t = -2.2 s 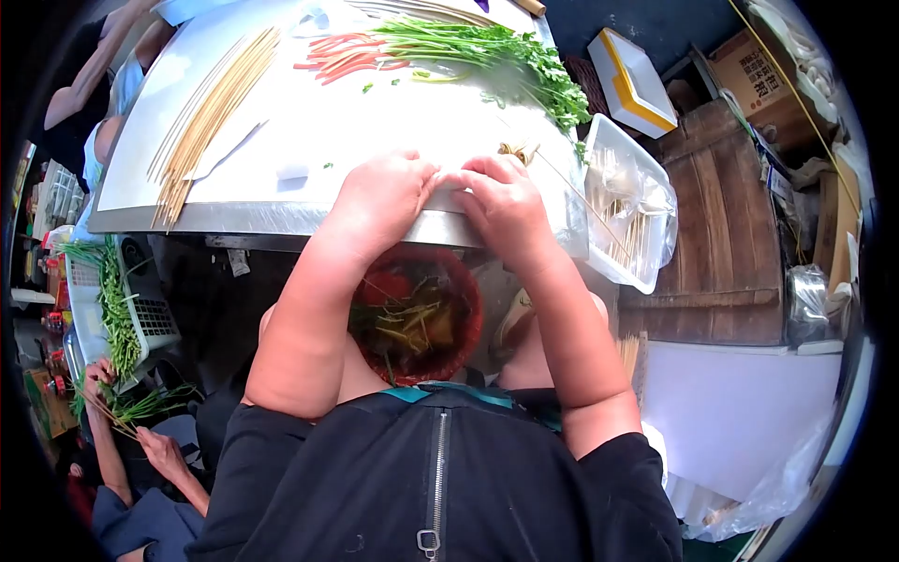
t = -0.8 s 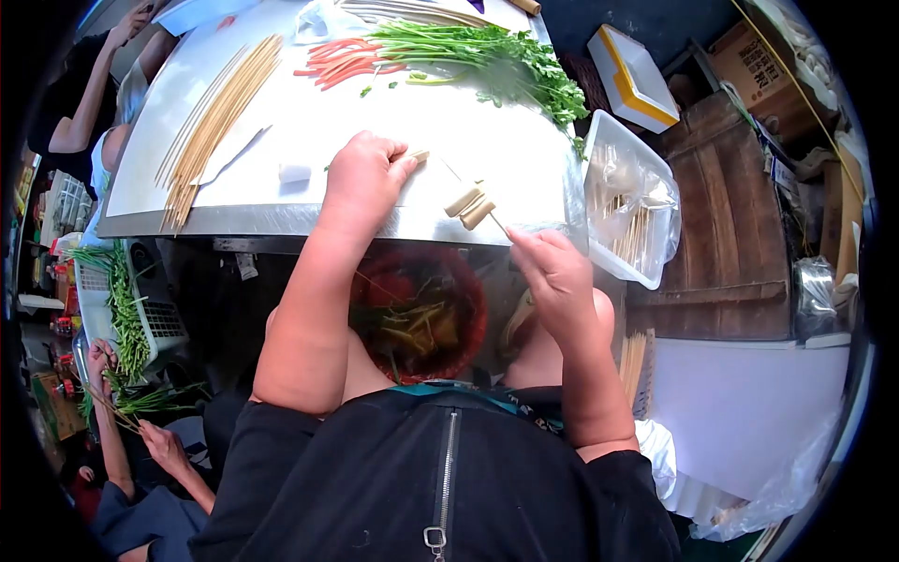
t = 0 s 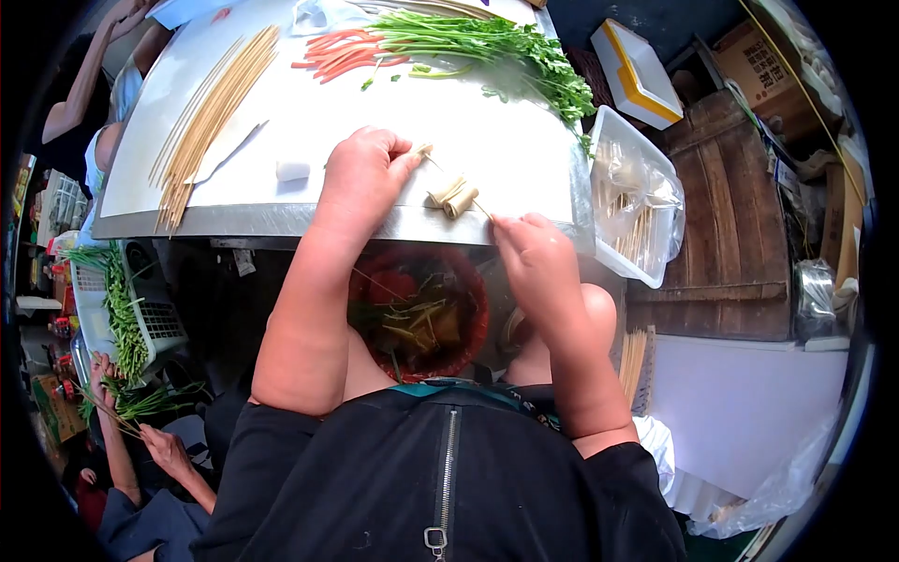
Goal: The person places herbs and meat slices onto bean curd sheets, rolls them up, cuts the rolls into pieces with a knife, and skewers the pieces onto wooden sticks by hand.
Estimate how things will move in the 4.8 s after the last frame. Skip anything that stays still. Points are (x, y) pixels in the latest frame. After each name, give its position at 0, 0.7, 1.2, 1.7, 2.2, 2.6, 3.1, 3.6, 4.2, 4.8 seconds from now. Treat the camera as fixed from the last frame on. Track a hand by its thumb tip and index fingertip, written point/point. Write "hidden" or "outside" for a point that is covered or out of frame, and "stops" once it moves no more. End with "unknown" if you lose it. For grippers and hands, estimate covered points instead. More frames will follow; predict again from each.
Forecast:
wooden skewer with bean curd rolls: (455, 197) (502, 144) (518, 147) stops
bean curd roll: (420, 150) (489, 134) (494, 131) stops
bean curd roll: (292, 170) hidden hidden (418, 143) (419, 154) (426, 166) (424, 162) (418, 188) (423, 164) (400, 128)
left hand: (410, 158)/(401, 148) (256, 106)/(240, 81) (227, 110)/(211, 90) (411, 151)/(414, 126) (412, 183)/(413, 168) (413, 168)/(404, 169) (422, 169)/(423, 157) (425, 201)/(418, 183) (417, 176)/(413, 152) (393, 146)/(378, 115)
right hand: (500, 232)/(495, 222) (491, 157)/(495, 129) (358, 93)/(366, 83) (435, 166)/(430, 162) (436, 183)/(435, 154) (436, 185)/(432, 170) (439, 174)/(440, 140) (440, 194)/(442, 184) (437, 172)/(435, 158) (419, 140)/(412, 116)

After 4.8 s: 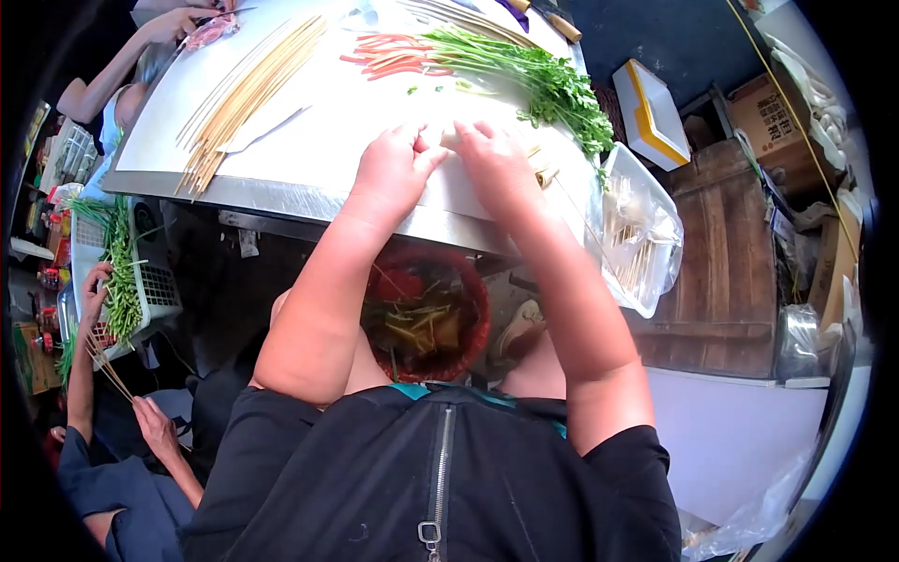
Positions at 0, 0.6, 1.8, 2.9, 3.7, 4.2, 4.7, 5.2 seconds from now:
wooden skewer with bean curd rolls: (544, 176) (540, 174) (489, 220) (490, 257) (541, 315) (515, 285) (530, 296) (562, 332)
bean curd roll: (531, 152) (525, 153) (472, 197) (475, 221) (532, 282) (498, 252) (504, 255) (541, 286)
bean curd roll: (440, 136) (454, 155) (448, 156) (513, 226) (564, 290) (520, 263) (527, 264) (577, 301)
wooden skewer: hidden hidden hidden hidden (657, 372) (559, 362) (559, 355) (567, 360)
left hand: (434, 151)/(424, 120) (455, 168)/(446, 155) (445, 159)/(436, 148) (517, 223)/(527, 214) (578, 304)/(579, 280) (546, 278)/(543, 251) (562, 293)/(552, 256) (597, 304)/(598, 255)
right hand: (458, 150)/(454, 127) (571, 204)/(577, 197) (526, 262)/(518, 245) (628, 368)/(629, 360) (635, 401)/(632, 397) (577, 408)/(577, 390) (579, 413)/(579, 393) (579, 415)/(585, 397)

